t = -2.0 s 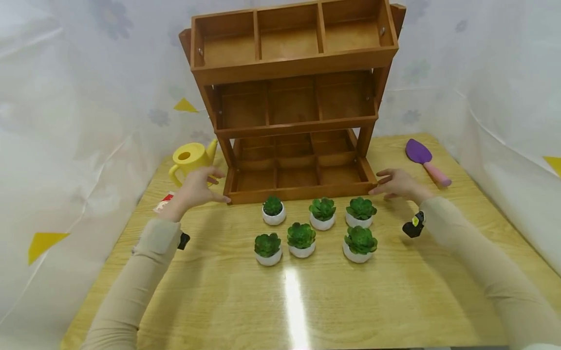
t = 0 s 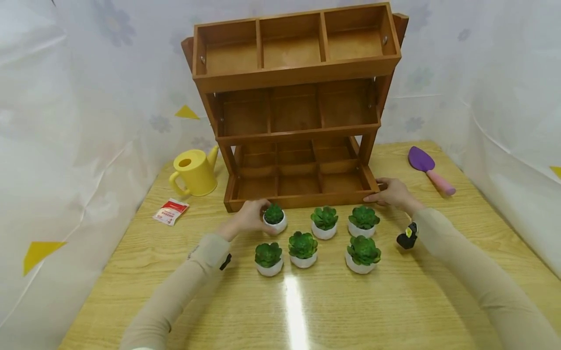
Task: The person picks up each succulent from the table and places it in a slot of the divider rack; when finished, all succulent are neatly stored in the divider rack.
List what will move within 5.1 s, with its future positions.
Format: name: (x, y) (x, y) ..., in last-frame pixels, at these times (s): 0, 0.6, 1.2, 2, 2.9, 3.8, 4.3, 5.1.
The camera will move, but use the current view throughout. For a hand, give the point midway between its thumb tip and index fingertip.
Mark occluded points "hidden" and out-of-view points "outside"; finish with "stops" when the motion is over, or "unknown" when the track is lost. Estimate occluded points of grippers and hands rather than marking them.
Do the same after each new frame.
small succulent in white pot: (274, 220) (274, 220) (261, 201) (252, 185) (256, 186) stops
left hand: (278, 219) (278, 220) (267, 202) (258, 187) (260, 190) (260, 190) (259, 197) (274, 263)

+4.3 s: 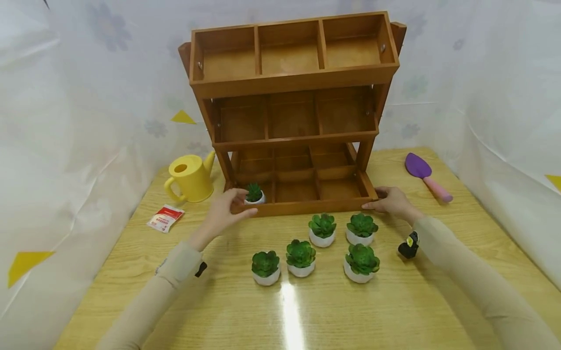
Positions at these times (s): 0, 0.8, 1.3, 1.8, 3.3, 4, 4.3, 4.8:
green succulent in white pot: (266, 267) (265, 267) (265, 267) (265, 258) (297, 189) stops
left hand: (256, 203) (272, 271) (271, 271) (271, 261) (303, 189) stops

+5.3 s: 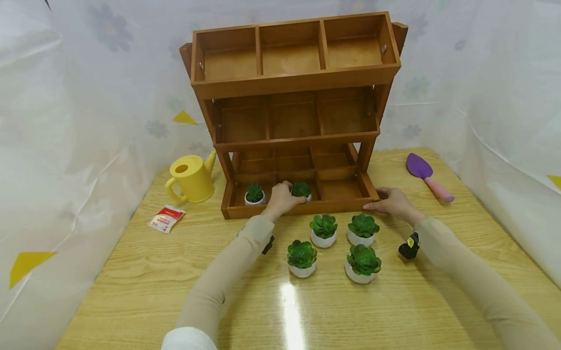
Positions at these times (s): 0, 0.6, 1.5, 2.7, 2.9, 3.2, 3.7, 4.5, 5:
green succulent in white pot: (323, 230) (323, 230) (323, 230) (323, 229) (323, 229) (322, 224) (326, 215) (342, 198) (347, 193)
left hand: (302, 192) (299, 191) (315, 221) (327, 232) (328, 231) (327, 225) (331, 217) (347, 199) (350, 192)

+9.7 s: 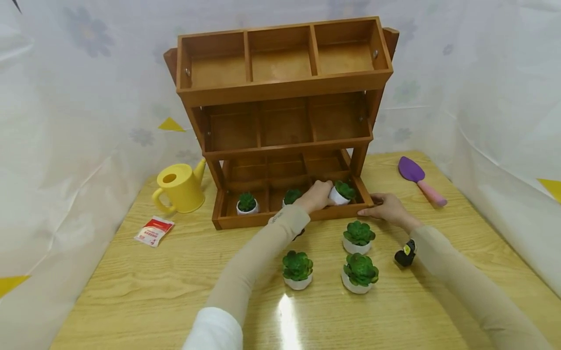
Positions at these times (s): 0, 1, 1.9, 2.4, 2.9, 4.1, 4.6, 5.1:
green succulent in white pot: (297, 269) (297, 269) (297, 269) (297, 269) (297, 269) (279, 234) (255, 182) (241, 153)
left hand: (338, 198) (330, 203) (333, 195) (319, 224) (299, 272) (284, 237) (260, 185) (247, 154)

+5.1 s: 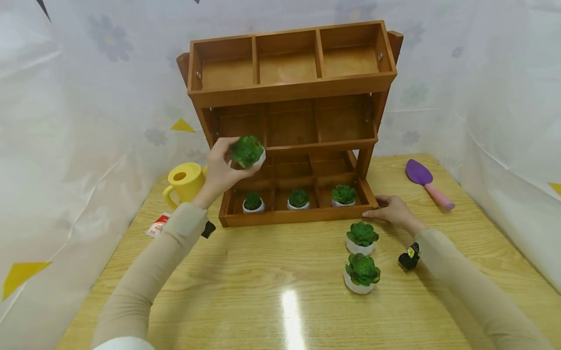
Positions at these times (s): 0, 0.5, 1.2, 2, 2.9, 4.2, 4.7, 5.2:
green succulent in white pot: (248, 153) (237, 135) (240, 132) (237, 134) stops
left hand: (253, 154) (242, 134) (244, 135) (242, 137) (243, 136) (244, 137) (245, 138) (243, 133)

